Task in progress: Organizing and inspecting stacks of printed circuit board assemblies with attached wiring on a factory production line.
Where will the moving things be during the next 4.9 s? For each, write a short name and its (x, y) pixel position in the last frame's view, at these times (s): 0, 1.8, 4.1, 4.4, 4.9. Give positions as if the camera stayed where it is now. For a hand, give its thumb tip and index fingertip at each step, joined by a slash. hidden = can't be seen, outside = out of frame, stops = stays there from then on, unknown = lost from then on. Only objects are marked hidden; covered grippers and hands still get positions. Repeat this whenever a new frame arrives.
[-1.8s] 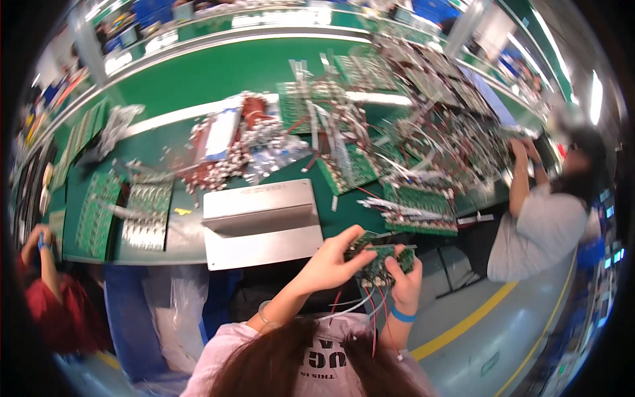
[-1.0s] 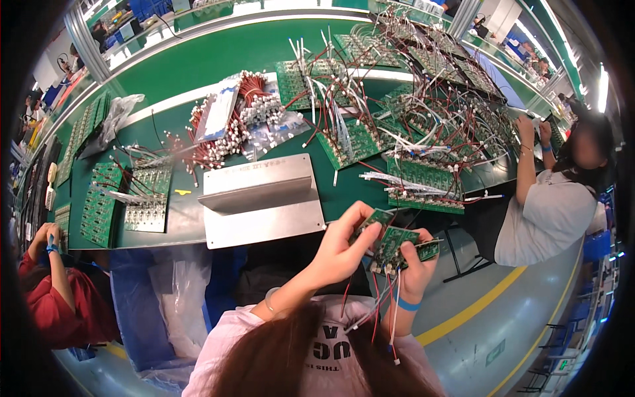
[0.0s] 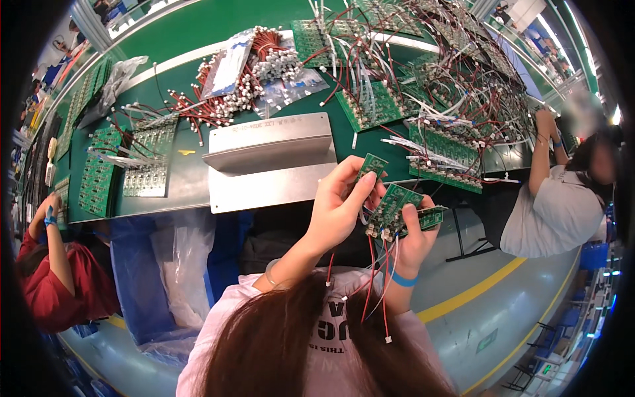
bunch of small wired circuit boards: (397, 208) (532, 191) (539, 148) (536, 151) (545, 155)
left hand: (375, 177)/(380, 177) (528, 166)/(526, 173) (166, 141)/(167, 130) (191, 135)/(188, 117) (361, 189)/(378, 171)
right hand: (408, 205)/(409, 202) (539, 199)/(537, 194) (546, 165)/(547, 156) (538, 164)/(537, 155) (544, 173)/(544, 164)

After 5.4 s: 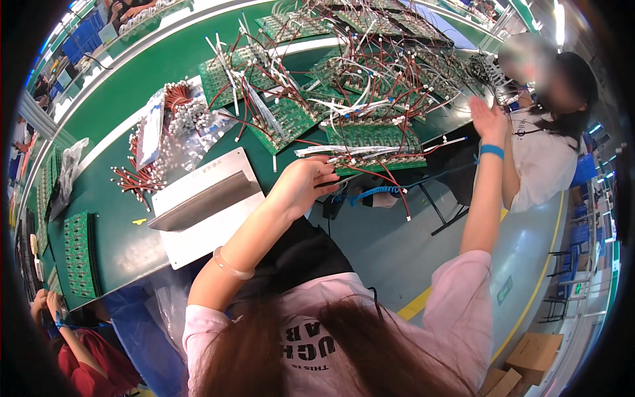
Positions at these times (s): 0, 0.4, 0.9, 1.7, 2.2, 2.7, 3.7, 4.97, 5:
green circuit board panel with wires: (375, 147) (397, 143) (426, 164) (267, 157) (174, 153) (183, 142) (166, 140) (210, 260) (210, 255)
left hand: (329, 167)/(333, 160) (349, 163)/(354, 153) (330, 156)/(334, 148) (190, 150)/(190, 150) (95, 192)/(113, 176) (164, 177)/(166, 167) (152, 168)/(154, 150) (187, 254)/(191, 234) (186, 252)/(189, 231)
right hand: (494, 107)/(481, 96) (441, 133)/(431, 135) (467, 150)/(461, 152) (380, 140)/(364, 124) (250, 93)/(242, 96) (243, 130)/(238, 114) (235, 145)/(226, 137) (264, 207)/(246, 203) (263, 202)/(245, 197)

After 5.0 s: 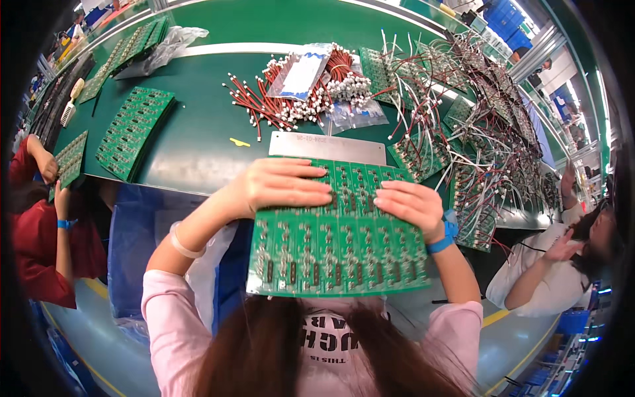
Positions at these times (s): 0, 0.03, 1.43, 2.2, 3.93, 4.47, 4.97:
green circuit board panel with wires: (339, 228) (341, 223) (296, 34) (170, 53) (314, 104) (356, 104) (339, 171)
left hand: (305, 208)/(325, 194) (306, 206)/(326, 189) (204, 42)/(219, 40) (104, 64)/(110, 59) (339, 34)/(317, 44) (286, 77)/(307, 78) (300, 166)/(316, 148)
right hand: (395, 208)/(386, 197) (396, 203)/(388, 191) (401, 139)/(402, 109) (419, 157)/(413, 155) (403, 98)/(376, 86) (426, 126)/(421, 109) (454, 179)/(404, 158)

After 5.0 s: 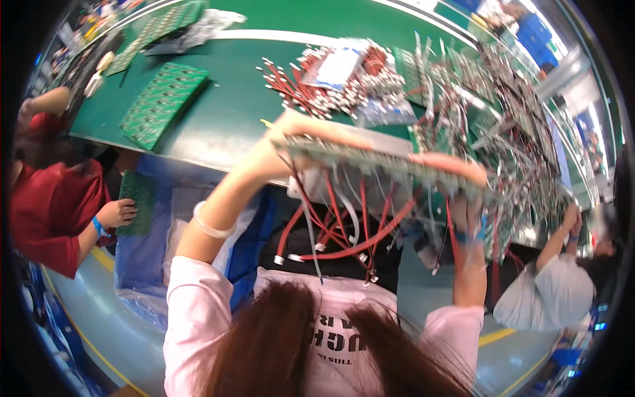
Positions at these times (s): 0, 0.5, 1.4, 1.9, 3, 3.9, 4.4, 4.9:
green circuit board panel with wires: (377, 164) (388, 213) (476, 112) (574, 233) (546, 257) (504, 259) (488, 208) (504, 215)
green circuit board panel with wires: (501, 218) (501, 218) (501, 218) (501, 218) (503, 237) (406, 21) (414, 25) (439, 82)
left hand: (339, 154)/(356, 139) (339, 186)/(367, 176) (345, 103)/(349, 113) (175, 208)/(168, 186) (492, 223)/(493, 239) (247, 44)/(272, 40) (241, 49)/(273, 37) (330, 108)/(346, 83)
right hand: (484, 185)/(439, 161) (433, 211)/(425, 202) (493, 168)/(488, 163) (554, 270)/(559, 260) (540, 280)/(543, 272) (514, 291)/(515, 281) (498, 237)/(478, 247) (476, 222)/(475, 195)

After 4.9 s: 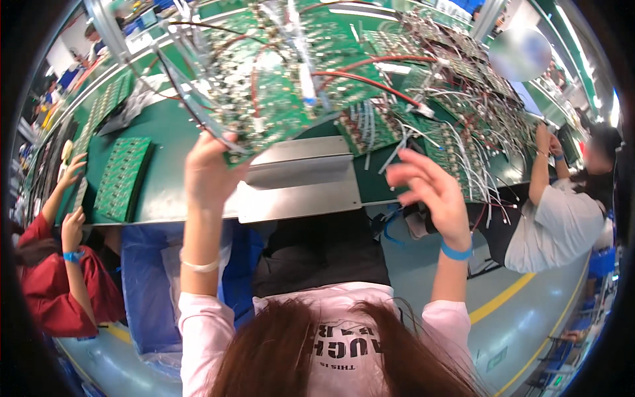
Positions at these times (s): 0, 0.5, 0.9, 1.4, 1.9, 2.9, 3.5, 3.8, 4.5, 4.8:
green circuit board panel with wires: (288, 74) (286, 103) (280, 108) (276, 104) (269, 98) (270, 172) (269, 101) (256, 74) (194, 110) (127, 117)
left hand: (225, 139)/(234, 111) (152, 107)/(206, 85) (229, 113)/(228, 103) (230, 115)/(229, 102) (225, 113)/(224, 97) (256, 186)/(273, 162) (250, 147)/(255, 131) (245, 102)/(247, 93) (177, 136)/(185, 131) (137, 148)/(127, 128)
right hand: (416, 183)/(406, 156) (368, 97)/(365, 88) (338, 126)/(339, 104) (347, 118)/(351, 96) (374, 107)/(361, 82) (361, 167)/(351, 152) (390, 103)/(371, 100) (350, 112)/(331, 109) (237, 161)/(233, 154) (339, 151)/(336, 136)

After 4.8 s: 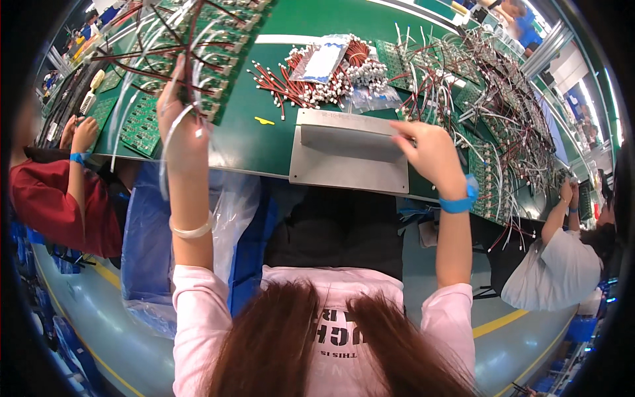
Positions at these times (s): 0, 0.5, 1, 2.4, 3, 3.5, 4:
green circuit board panel with wires: (193, 45) (109, 48) (199, 21) (380, 84) (368, 78) (363, 163) (413, 85)
left hand: (199, 78)/(191, 56) (86, 108)/(94, 82) (188, 80)/(214, 64) (327, 73)/(331, 66) (306, 69)/(311, 63) (318, 151)/(336, 134) (289, 51)/(317, 36)
right hand: (399, 141)/(399, 126) (369, 174)/(358, 167) (242, 136)/(243, 104) (455, 96)/(451, 84) (436, 81)/(425, 74) (423, 165)/(414, 148) (454, 143)/(447, 126)

